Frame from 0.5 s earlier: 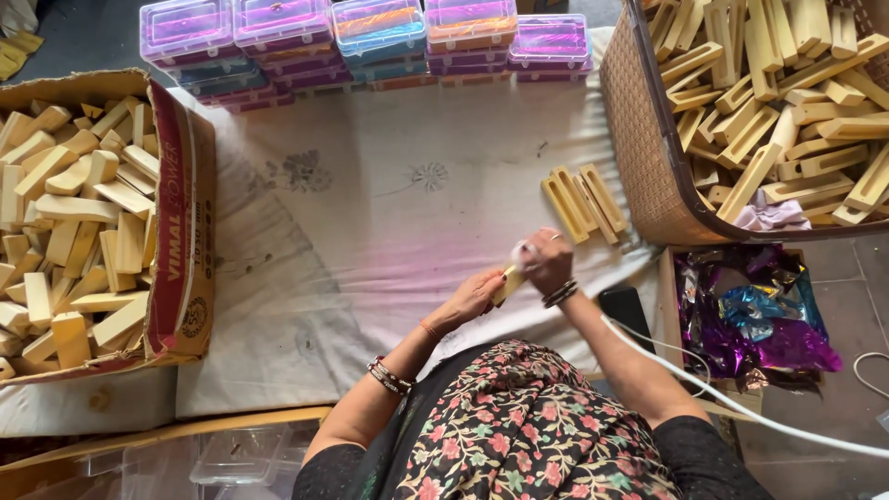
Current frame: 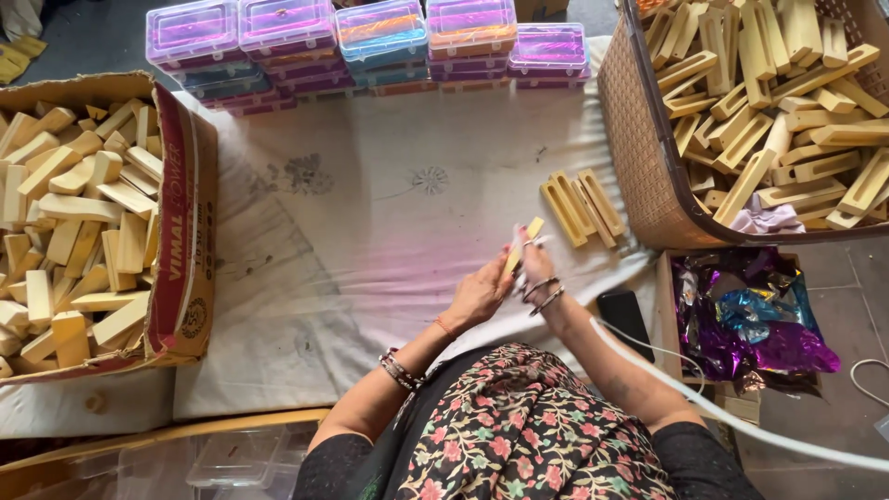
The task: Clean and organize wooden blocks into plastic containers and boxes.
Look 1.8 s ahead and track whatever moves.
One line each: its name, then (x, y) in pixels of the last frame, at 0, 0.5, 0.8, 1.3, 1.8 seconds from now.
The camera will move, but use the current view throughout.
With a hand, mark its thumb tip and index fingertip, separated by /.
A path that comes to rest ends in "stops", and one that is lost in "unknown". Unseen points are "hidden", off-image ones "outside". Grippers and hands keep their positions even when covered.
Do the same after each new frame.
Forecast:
white cleaning cloth: (528, 247) (484, 295) (558, 227) (573, 224) (494, 277)
left hand: (510, 275)/(505, 258) (501, 282)/(503, 279) (491, 267)/(500, 269) (506, 287)/(505, 265) (504, 275)/(511, 275)
right hand: (523, 230)/(510, 236) (476, 288)/(476, 271) (552, 219)/(540, 228) (561, 206)/(549, 216) (491, 260)/(496, 252)

